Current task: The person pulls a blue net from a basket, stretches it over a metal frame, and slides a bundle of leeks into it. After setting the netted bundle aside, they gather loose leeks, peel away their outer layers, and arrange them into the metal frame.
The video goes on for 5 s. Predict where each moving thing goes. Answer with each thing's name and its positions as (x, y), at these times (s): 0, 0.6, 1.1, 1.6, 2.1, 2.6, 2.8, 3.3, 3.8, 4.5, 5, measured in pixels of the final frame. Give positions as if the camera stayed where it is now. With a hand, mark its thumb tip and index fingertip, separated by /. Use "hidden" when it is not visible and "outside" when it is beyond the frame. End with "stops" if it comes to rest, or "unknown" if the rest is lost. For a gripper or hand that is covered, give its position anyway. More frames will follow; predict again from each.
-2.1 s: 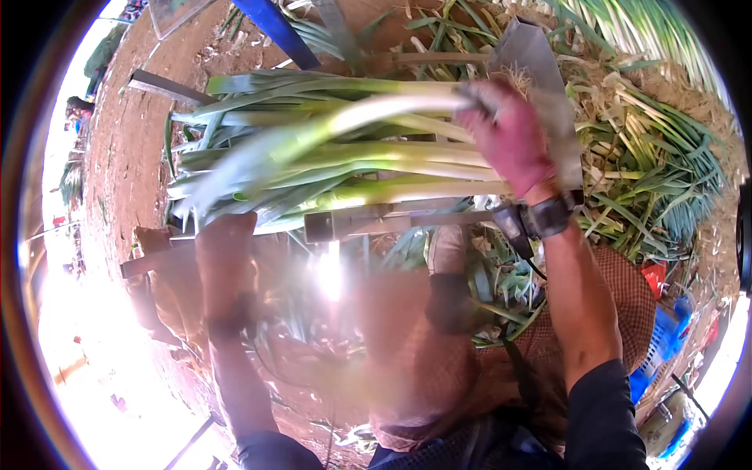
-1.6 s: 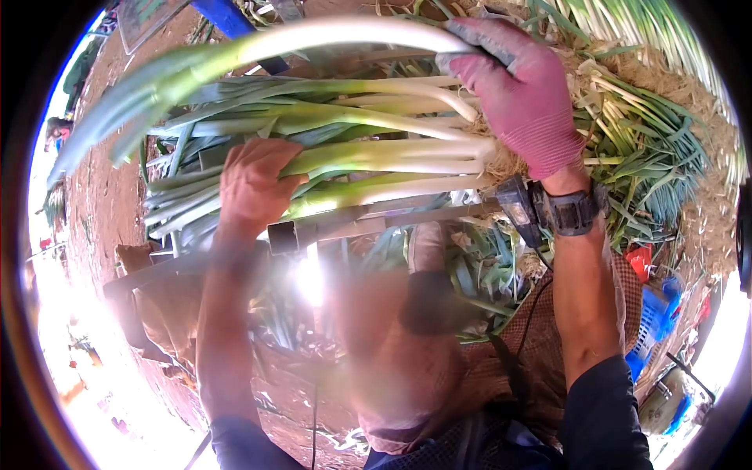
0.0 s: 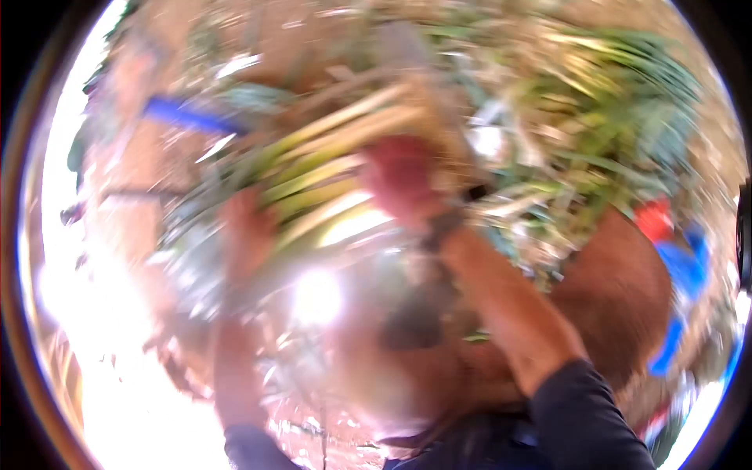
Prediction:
small bunch of leeks with roots: hidden hidden hidden hidden (540, 185) (540, 185) (561, 180) (556, 198) (576, 198) (598, 238) (596, 261)
left hand: (267, 207)/(254, 187) (246, 189)/(251, 179) (202, 210)/(203, 205) (194, 260)/(185, 248) (145, 310)/(127, 263) (538, 234)/(532, 226) (511, 214)/(507, 200) (523, 218)/(516, 212) (558, 226)/(549, 219) (591, 325)/(588, 297) (584, 358)/(602, 319)
right hand: (376, 166)/(378, 153) (345, 177)/(346, 156) (342, 178)/(341, 157) (349, 176)/(354, 165) (487, 277)/(481, 274) (569, 186)/(570, 194) (588, 182)/(583, 189) (581, 213)/(582, 225) (598, 234)/(595, 231) (599, 308)/(602, 292) (595, 317)/(595, 298)

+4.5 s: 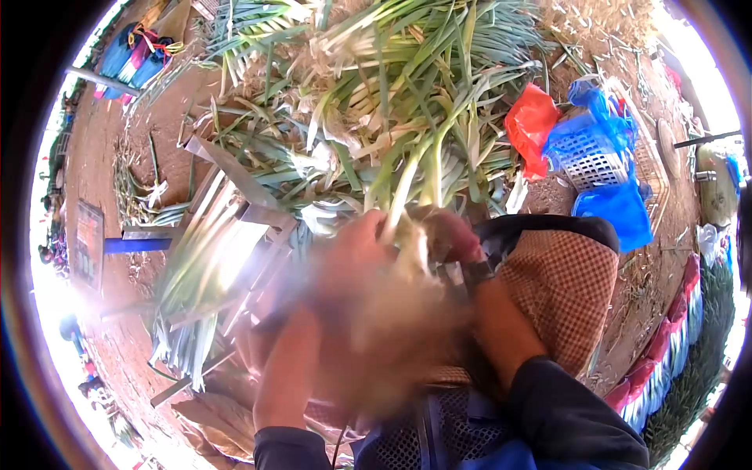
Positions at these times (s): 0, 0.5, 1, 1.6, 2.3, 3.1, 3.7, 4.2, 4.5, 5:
small bunch of leeks with roots: (419, 170) (427, 190) (427, 193) (493, 165) (374, 173) (317, 177) (311, 182) (327, 183) (347, 183) (391, 159)
pale leek skin: hidden hidden hidden hidden (445, 319) (523, 249) hidden hidden hidden hidden
left hand: (393, 246)/(382, 226) (400, 278)/(397, 235) (409, 282)/(401, 235) (391, 307)/(400, 268) (361, 167)/(383, 170) (293, 160)/(301, 159) (296, 170)/(299, 168) (310, 176)/(321, 176) (338, 175)/(342, 173) (326, 154)/(356, 144)
right hand: (425, 227)/(414, 212) (426, 237)/(422, 222) (421, 250)/(419, 227) (467, 187)/(451, 201) (392, 252)/(379, 244) (513, 316)/(519, 283) (439, 356)/(427, 336) (357, 229)/(366, 220) (378, 275)/(385, 235) (439, 282)/(411, 282)

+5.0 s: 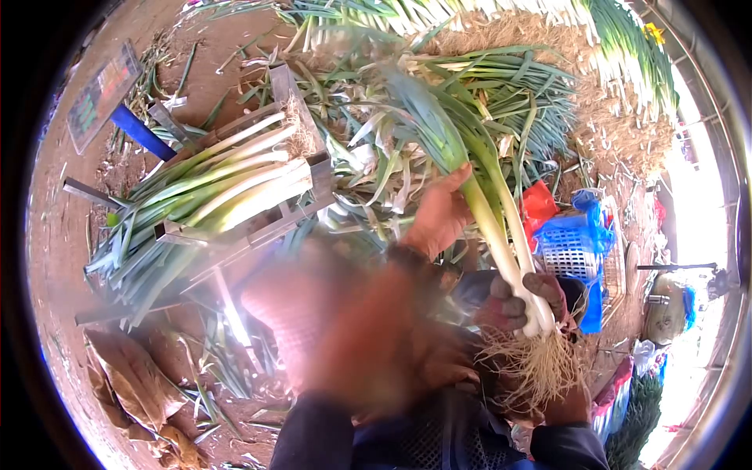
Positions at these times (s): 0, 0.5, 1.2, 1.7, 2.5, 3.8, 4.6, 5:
small bunch of leeks with roots: (476, 188) (468, 211) (456, 212) (455, 220) (486, 249) (249, 77) (190, 170) (180, 187)
left hand: (463, 159)/(477, 164) (483, 199)/(483, 201) (482, 239)/(458, 209) (478, 242)/(459, 214) (504, 262)/(489, 225) (272, 73)/(255, 34) (136, 204)/(147, 201) (112, 249)/(118, 248)
right hand: (529, 276)/(499, 275) (511, 314)/(473, 310) (454, 116)/(462, 122) (493, 147)/(485, 144) (535, 269)/(519, 272) (397, 220)/(411, 142) (226, 157)/(216, 139) (229, 167)/(214, 156)

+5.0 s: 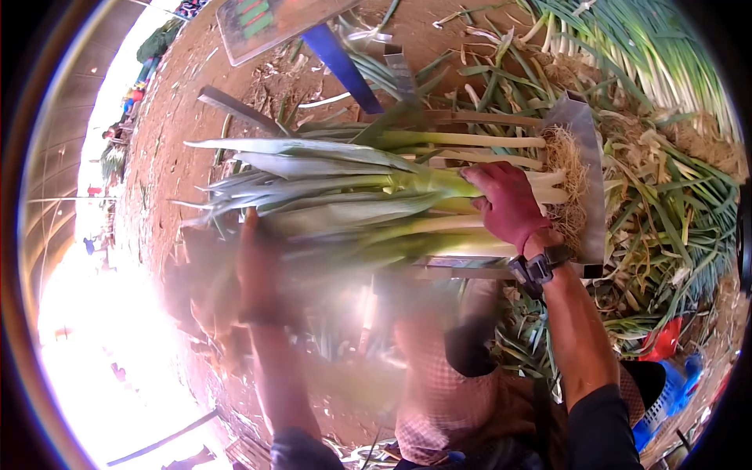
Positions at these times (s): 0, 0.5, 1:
small bunch of leeks with roots: (399, 182) (400, 173) (394, 156)
left hand: (263, 211)/(271, 206) (209, 155)/(219, 160) (188, 174)/(207, 194)
right hand: (479, 196)/(466, 170) (479, 192)/(472, 163) (472, 171)/(471, 147)

